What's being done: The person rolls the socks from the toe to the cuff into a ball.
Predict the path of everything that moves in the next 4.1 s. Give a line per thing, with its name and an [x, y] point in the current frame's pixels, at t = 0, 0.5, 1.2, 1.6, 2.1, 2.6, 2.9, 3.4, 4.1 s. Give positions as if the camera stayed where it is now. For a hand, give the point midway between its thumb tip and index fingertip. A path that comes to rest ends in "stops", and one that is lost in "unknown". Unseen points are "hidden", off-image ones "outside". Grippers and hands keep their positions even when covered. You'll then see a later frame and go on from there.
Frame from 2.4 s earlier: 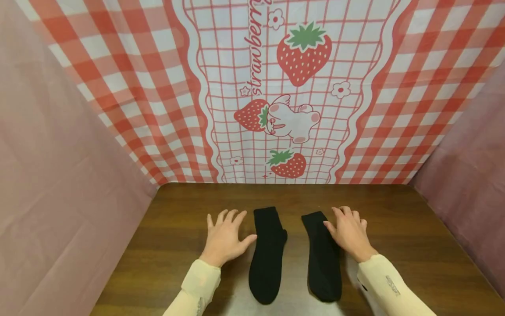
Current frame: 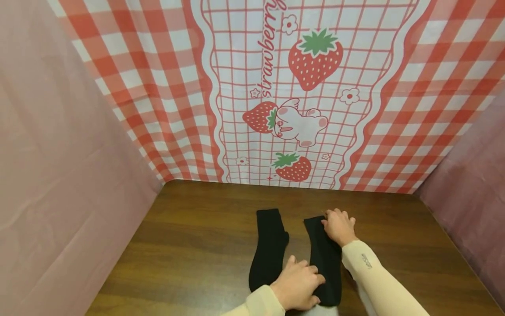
black sock: [325, 259] [324, 259] [323, 258] [322, 257] [316, 251] [304, 244] [296, 243] [281, 242] [268, 245]
left hand: [327, 291] [326, 296] [325, 297] [324, 298] [317, 293] [303, 288] [294, 286] [275, 285] [264, 284]
right hand: [327, 217] [327, 220] [328, 218] [327, 217] [326, 208] [316, 203] [308, 201] [294, 199] [279, 200]

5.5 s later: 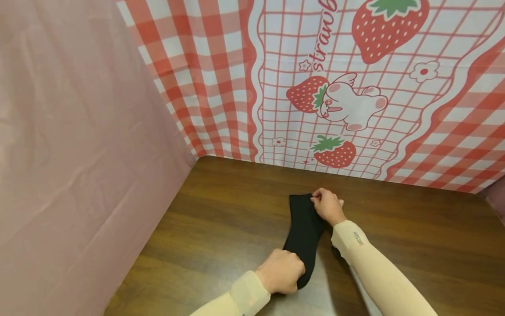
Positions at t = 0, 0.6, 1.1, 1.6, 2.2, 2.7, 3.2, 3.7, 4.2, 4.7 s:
left hand: [297, 280] [297, 280] [300, 279] [302, 277] [309, 266] [308, 255] [300, 252] [296, 264] [298, 272] [301, 274]
right hand: [316, 196] [316, 198] [318, 199] [320, 199] [331, 200] [340, 215] [334, 234] [324, 258] [313, 280] [312, 278]

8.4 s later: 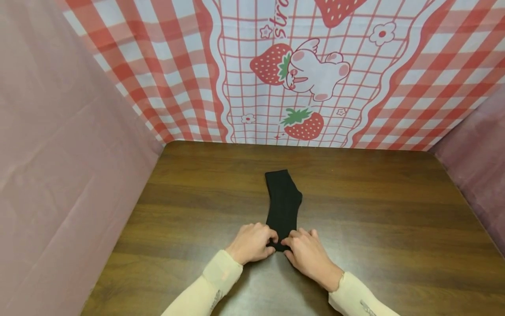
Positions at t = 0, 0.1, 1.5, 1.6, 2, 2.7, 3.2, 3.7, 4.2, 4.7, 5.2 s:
left hand: [280, 245] [280, 244] [276, 237] [275, 237] [276, 235] [280, 240] [277, 236] [278, 230] [276, 227] [279, 231] [281, 232]
right hand: [288, 248] [288, 247] [291, 238] [290, 237] [290, 238] [290, 242] [290, 240] [291, 234] [289, 230] stops

